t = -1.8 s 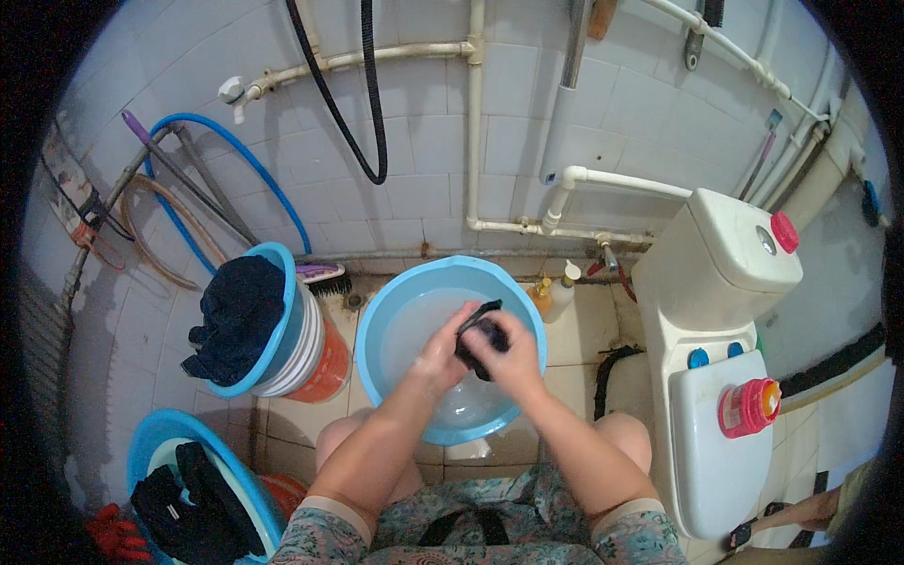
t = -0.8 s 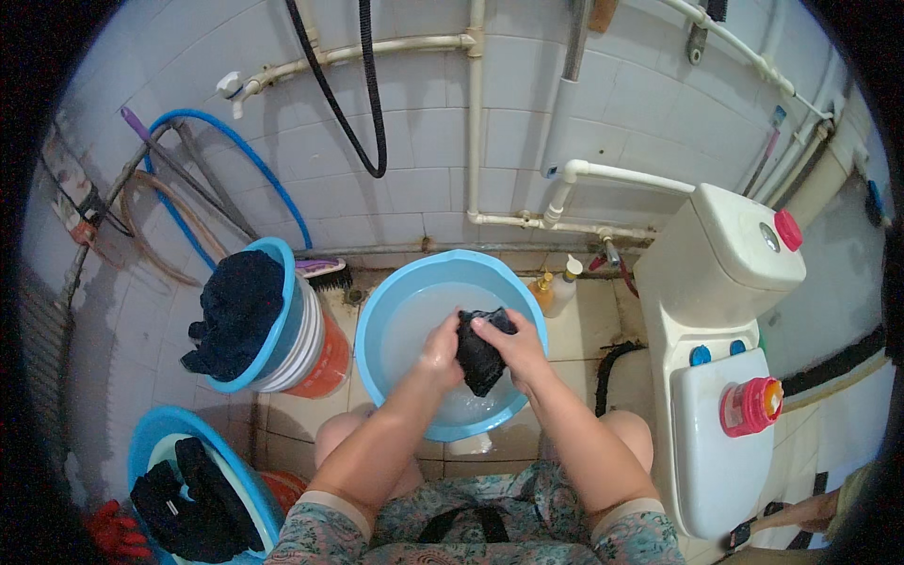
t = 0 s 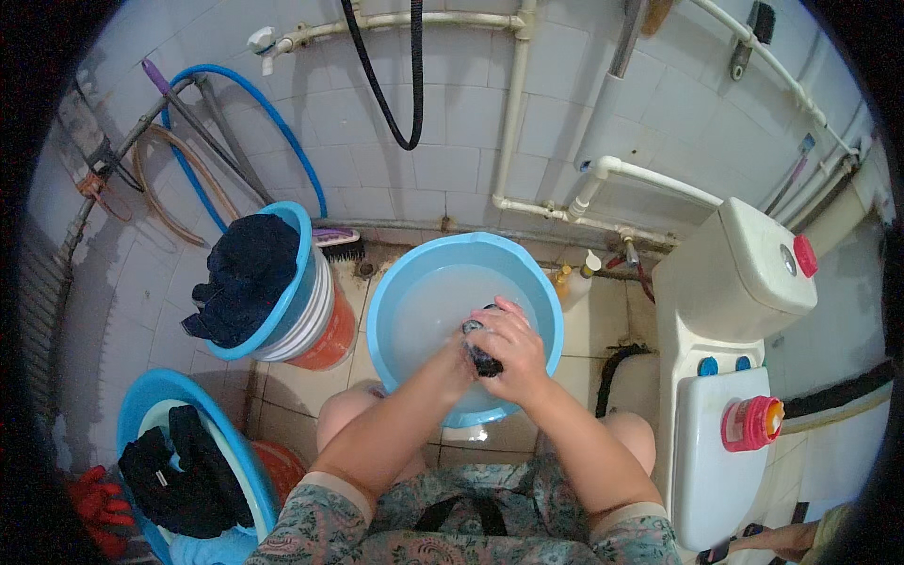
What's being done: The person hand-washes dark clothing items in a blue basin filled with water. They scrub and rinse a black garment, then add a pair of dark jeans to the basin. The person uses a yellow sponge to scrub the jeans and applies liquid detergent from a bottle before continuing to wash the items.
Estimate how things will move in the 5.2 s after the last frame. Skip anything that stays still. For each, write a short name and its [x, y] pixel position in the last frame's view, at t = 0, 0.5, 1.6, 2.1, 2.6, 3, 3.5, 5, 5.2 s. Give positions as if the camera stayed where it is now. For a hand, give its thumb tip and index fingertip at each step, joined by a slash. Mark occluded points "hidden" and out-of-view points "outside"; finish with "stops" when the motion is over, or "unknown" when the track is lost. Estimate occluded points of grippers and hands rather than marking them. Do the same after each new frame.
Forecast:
small black garment: [486, 353] [510, 318] [494, 302] [489, 312] [467, 322] [482, 297] [470, 333] [472, 339] [468, 361]
left hand: [498, 310]/[514, 312] [500, 289]/[504, 287] [478, 288]/[481, 276] [454, 270]/[452, 261] [437, 255]/[450, 261] [449, 281]/[465, 271] [440, 307]/[440, 296] [458, 314]/[444, 304] [449, 350]/[445, 331]
right hand: [470, 354]/[473, 332] [531, 284]/[518, 292] [524, 300]/[518, 296] [534, 289]/[532, 296] [495, 344]/[496, 317] [559, 279]/[548, 276] [512, 329]/[516, 325] [499, 320]/[507, 304] [481, 369]/[489, 351]

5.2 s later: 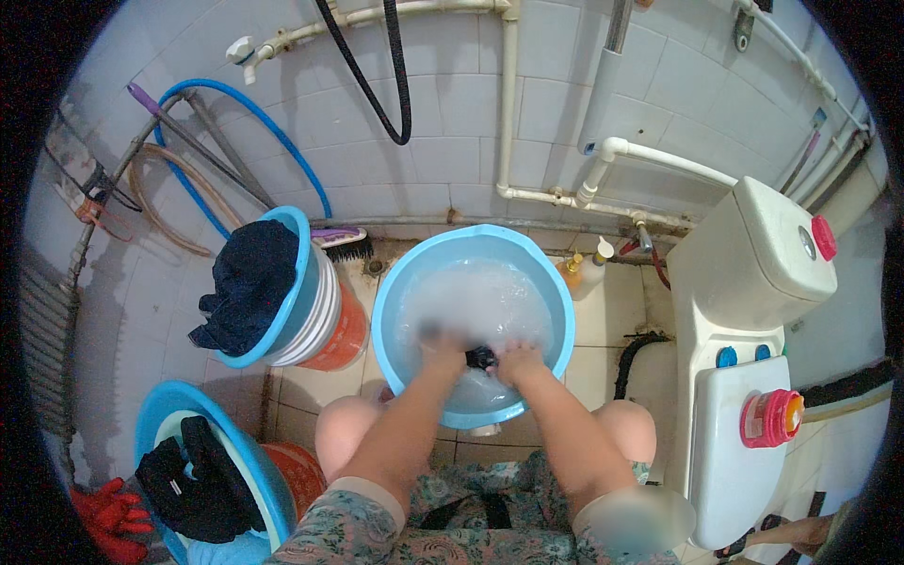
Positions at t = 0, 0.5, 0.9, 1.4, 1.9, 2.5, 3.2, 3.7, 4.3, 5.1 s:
small black garment: [479, 356] [490, 316] [492, 302] [483, 316] [476, 321] [472, 314] [503, 325] [470, 318] [492, 325] [171, 448]
left hand: [460, 346]/[455, 327] [482, 319]/[489, 286] [462, 274]/[476, 274] [463, 283]/[487, 286] [462, 315]/[456, 302] [459, 277]/[482, 285] [480, 283]/[507, 293] [472, 279]/[495, 281] [471, 297]/[484, 295] [194, 430]/[179, 422]
right hand: [492, 364]/[501, 345] [514, 304]/[495, 317] [505, 282]/[503, 275] [427, 346]/[442, 337] [504, 320]/[512, 305] [464, 305]/[473, 290] [516, 285]/[514, 282] [451, 338]/[455, 298] [513, 281]/[500, 280] [460, 297]/[447, 294]

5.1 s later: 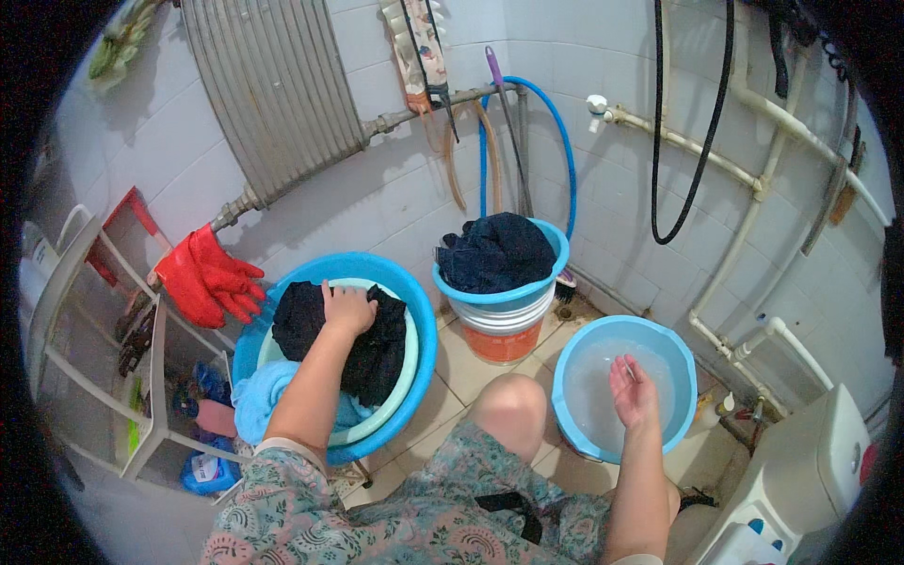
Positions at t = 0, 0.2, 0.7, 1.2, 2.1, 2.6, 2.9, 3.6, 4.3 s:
dark blue jeans: [496, 254] [496, 254] [501, 253] [491, 166] [718, 217] [641, 396] [641, 401] [640, 389] [631, 394]
left hand: [375, 306]/[363, 291] [416, 295]/[412, 266] [502, 284]/[517, 255] [458, 126]/[449, 112] [667, 61]/[672, 56] [620, 353]/[619, 349] [621, 366]/[621, 337] [631, 423]/[655, 396] [622, 370]/[634, 356]
right hand: [635, 363]/[627, 357] [639, 366]/[632, 360] [658, 376]/[651, 370] [656, 375]/[648, 369] [708, 381]/[679, 351] [713, 399]/[702, 383] [700, 393]/[686, 391] [641, 416]/[651, 409] [635, 417]/[643, 416]

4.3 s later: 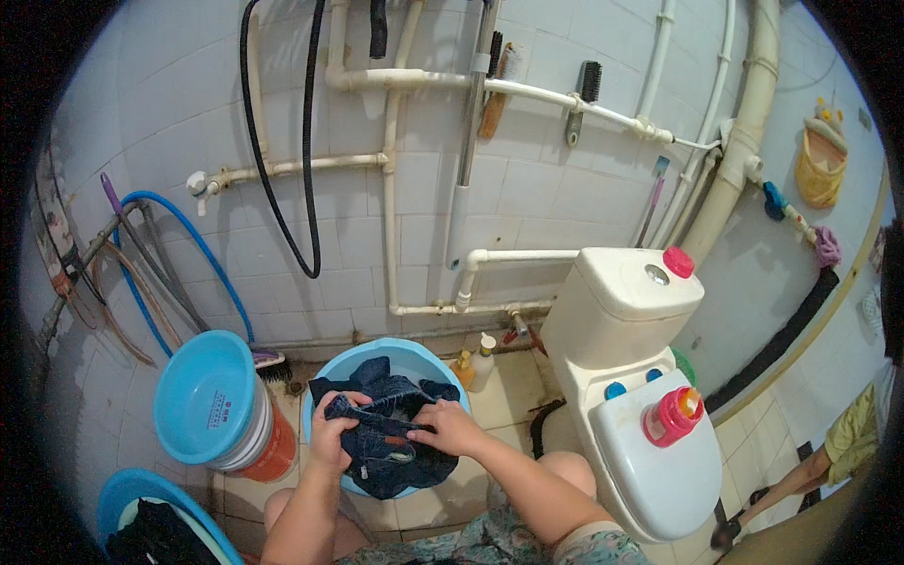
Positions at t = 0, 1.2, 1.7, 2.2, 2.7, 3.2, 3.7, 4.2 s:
left hand: [355, 422]/[353, 404] [409, 441]/[400, 399] [306, 377]/[316, 370] [313, 413]/[306, 395] [375, 421]/[366, 416] [381, 406]/[365, 383] [294, 364]/[310, 366] [318, 406]/[320, 409]
right hand: [410, 437]/[418, 427] [471, 440]/[450, 425] [504, 378]/[492, 366] [492, 413]/[481, 407] [441, 433]/[428, 409] [471, 466]/[456, 464] [499, 403]/[489, 396] [483, 408]/[478, 397]

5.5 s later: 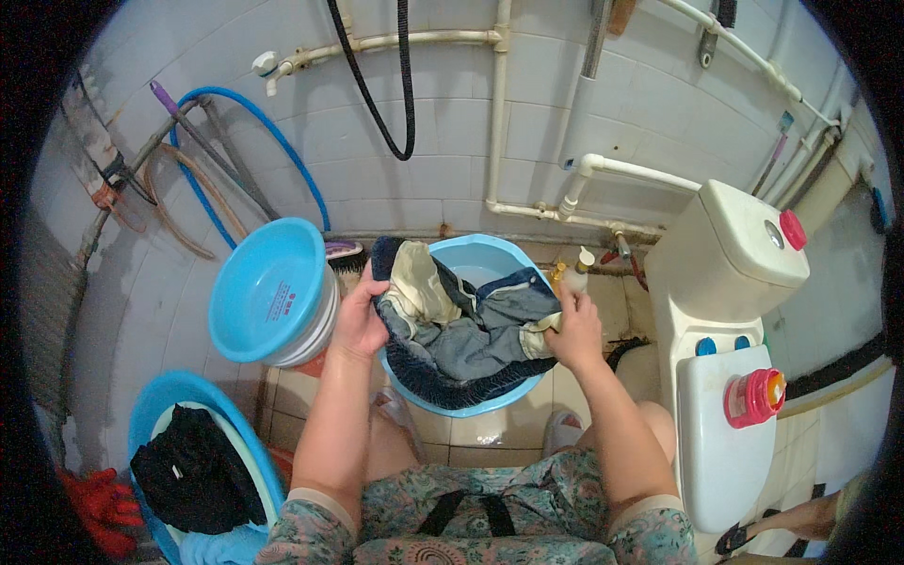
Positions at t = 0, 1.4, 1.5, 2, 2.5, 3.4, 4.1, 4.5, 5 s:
dark blue jeans: [460, 328] [471, 339] [476, 340] [484, 315] [465, 338] [461, 331] [443, 272] [446, 190] [424, 258]
left hand: [384, 285]/[395, 250] [455, 340]/[463, 304] [451, 347]/[464, 314] [415, 291]/[410, 261] [490, 352]/[496, 316] [470, 333]/[474, 321] [407, 152]/[420, 134] outside [306, 159]/[325, 148]
right hand: [551, 324]/[561, 292] [531, 326]/[539, 323] [540, 307]/[540, 312] [579, 300]/[583, 284] [509, 348]/[510, 323] [531, 349]/[530, 314] [525, 353]/[537, 295] [453, 339]/[478, 270] [520, 274]/[522, 258]

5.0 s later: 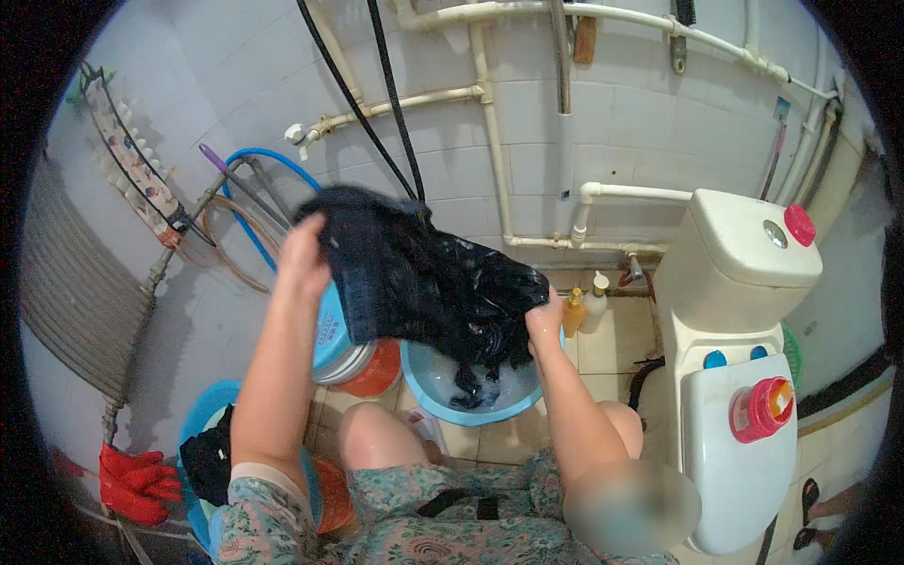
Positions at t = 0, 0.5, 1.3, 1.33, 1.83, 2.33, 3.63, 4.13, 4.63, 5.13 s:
dark blue jeans: [431, 290] [481, 362] [481, 355] stops
left hand: [330, 217]/[345, 208] [492, 377]/[494, 315] [480, 412]/[500, 368] stops
right hand: [523, 300]/[525, 286] [514, 359]/[503, 343] [529, 310]/[523, 296] [530, 309]/[524, 295] [534, 305]/[529, 292] [601, 281]/[599, 255] [636, 271]/[642, 249] [644, 279]/[643, 249] [633, 271]/[633, 249] [628, 270]/[629, 249]

